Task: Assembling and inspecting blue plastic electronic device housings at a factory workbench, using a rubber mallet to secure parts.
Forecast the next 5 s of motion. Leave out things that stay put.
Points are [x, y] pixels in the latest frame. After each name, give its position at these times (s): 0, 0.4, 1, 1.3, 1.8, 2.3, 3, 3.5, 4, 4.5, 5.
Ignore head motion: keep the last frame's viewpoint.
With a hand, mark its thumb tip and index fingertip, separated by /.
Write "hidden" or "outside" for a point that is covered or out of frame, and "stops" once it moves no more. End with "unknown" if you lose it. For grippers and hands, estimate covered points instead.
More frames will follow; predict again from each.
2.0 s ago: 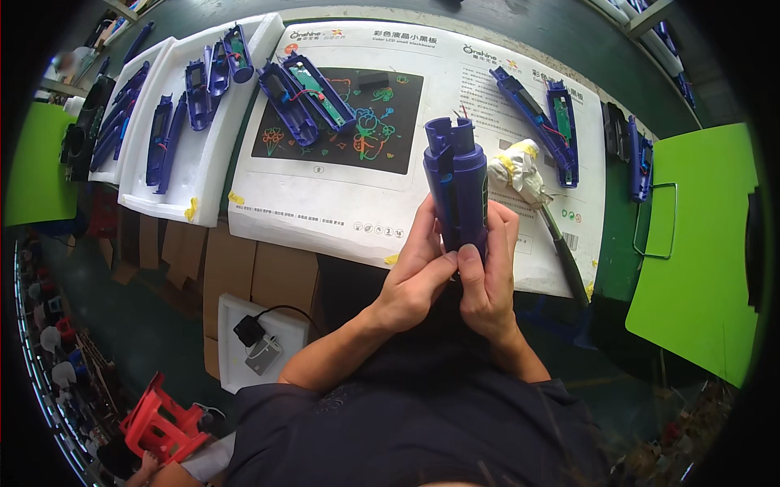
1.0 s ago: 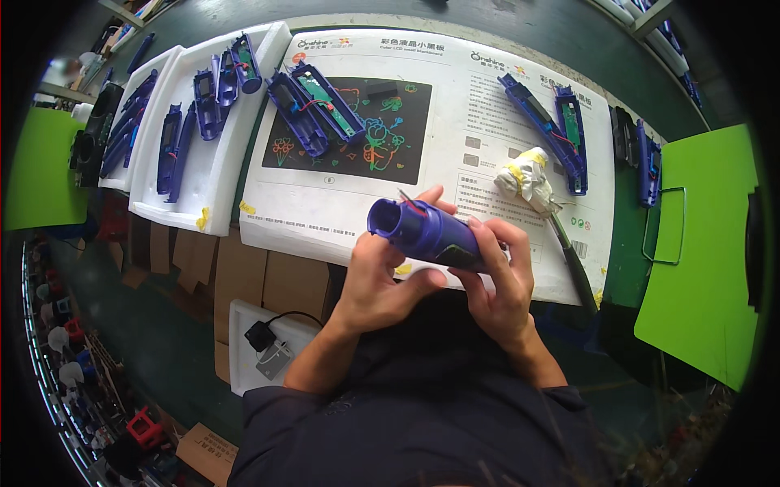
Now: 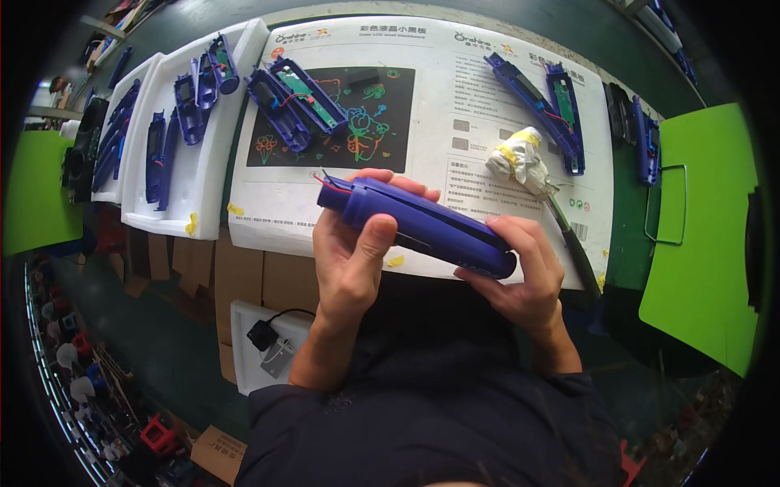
blue plastic device housing: [417, 225] [428, 186] [431, 190] [432, 195] [430, 186] [429, 193] [441, 244] [450, 238] [481, 201] [441, 222] [440, 260]
left hand: [389, 220]/[388, 171] [422, 198]/[412, 151] [411, 206]/[425, 158] [412, 201]/[423, 153] [413, 206]/[425, 153] [419, 209]/[428, 163] [463, 290]/[438, 210] [465, 282]/[433, 208] [468, 267]/[450, 214] [431, 262]/[409, 188] [466, 295]/[426, 229]
right hand: [461, 268]/[495, 209] [468, 251]/[475, 199] [482, 256]/[486, 197] [478, 256]/[478, 201] [487, 248]/[488, 193] [475, 264]/[476, 207] [504, 213]/[489, 216] [494, 187]/[492, 201] [455, 246]/[499, 143] [506, 187]/[500, 191] [493, 197]/[490, 205]

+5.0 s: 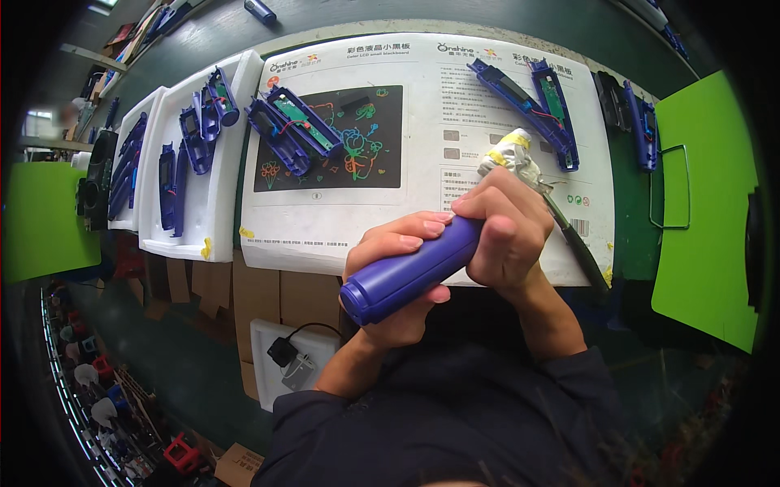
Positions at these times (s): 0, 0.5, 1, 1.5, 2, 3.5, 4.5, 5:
blue plastic device housing: [420, 267] [434, 227] [436, 188] [393, 170] outside outside stops
blue plastic device housing: [294, 129] [294, 129] [294, 129] [294, 129] [294, 129] [413, 177] [434, 205] [432, 209]
left hand: [456, 299]/[410, 240] [399, 268]/[390, 222] [398, 227]/[407, 205] [392, 216]/[413, 198] [344, 198]/[334, 182] [429, 205]/[358, 157] [447, 259]/[418, 186] [450, 254]/[413, 187]
right hand: [472, 202]/[476, 210] [512, 193]/[491, 180] [515, 183]/[487, 151] [420, 223]/[442, 171] outside [451, 259]/[457, 189] [457, 262]/[461, 198] [456, 261]/[456, 199]

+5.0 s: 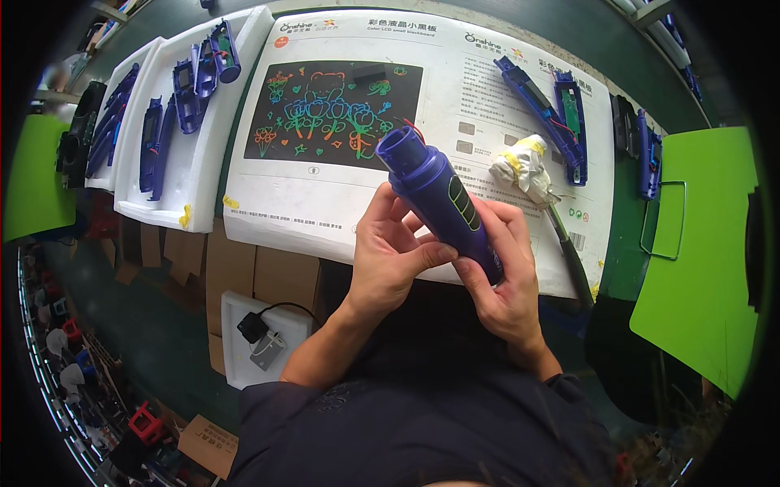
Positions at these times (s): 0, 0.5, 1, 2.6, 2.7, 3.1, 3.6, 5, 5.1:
blue plastic device housing: [444, 205] [441, 251] [452, 272] [445, 218] [444, 215] [437, 190] [407, 183] [388, 224] [387, 224]
left hand: [457, 254]/[426, 178] [460, 298]/[448, 216] [464, 326]/[448, 241] [389, 276]/[383, 202] [380, 274]/[375, 200] [389, 227]/[396, 199] [360, 205]/[409, 202] [327, 242]/[340, 156] [325, 236]/[342, 149]
right hand: [459, 261]/[472, 198] [493, 233]/[490, 221] [519, 210]/[511, 228] [520, 203]/[528, 151] [509, 216]/[513, 158] [508, 197]/[492, 157] [422, 211]/[434, 167] [430, 263]/[442, 204] [431, 259]/[445, 207]

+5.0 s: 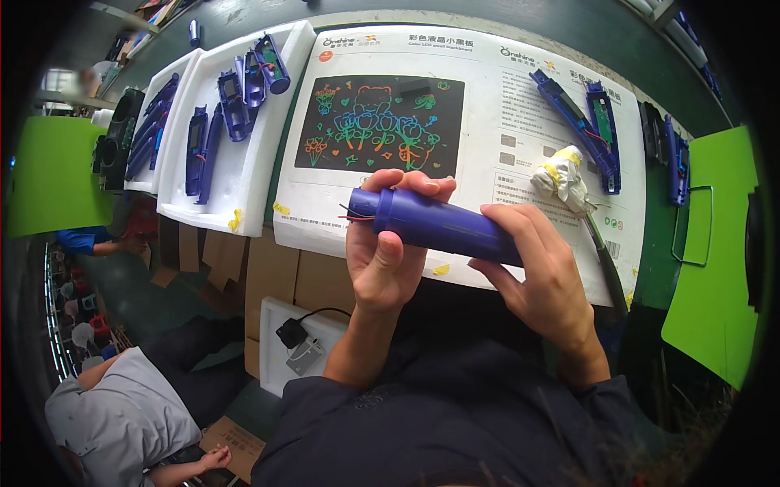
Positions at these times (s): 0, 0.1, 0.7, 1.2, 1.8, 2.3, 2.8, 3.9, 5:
blue plastic device housing: [441, 226] [440, 226] [425, 167] outside outside stops
blue plastic device housing: [264, 68] [264, 68] [264, 68] [266, 69] [287, 64] [421, 180] [407, 183] [416, 199] [511, 203]
left hand: [384, 242]/[393, 163] [383, 236]/[396, 156] [396, 173]/[373, 132] [260, 81]/[244, 86] [282, 106]/[261, 94] [417, 225]/[390, 163] [424, 212]/[381, 168] [449, 238]/[419, 176] [450, 287]/[446, 213]
right hand: [477, 267]/[489, 209] [477, 263]/[491, 212] [460, 205]/[462, 198] outside [288, 81]/[305, 70] [443, 218]/[439, 175] [447, 250]/[443, 186] [446, 252]/[453, 184] [518, 183]/[529, 117]

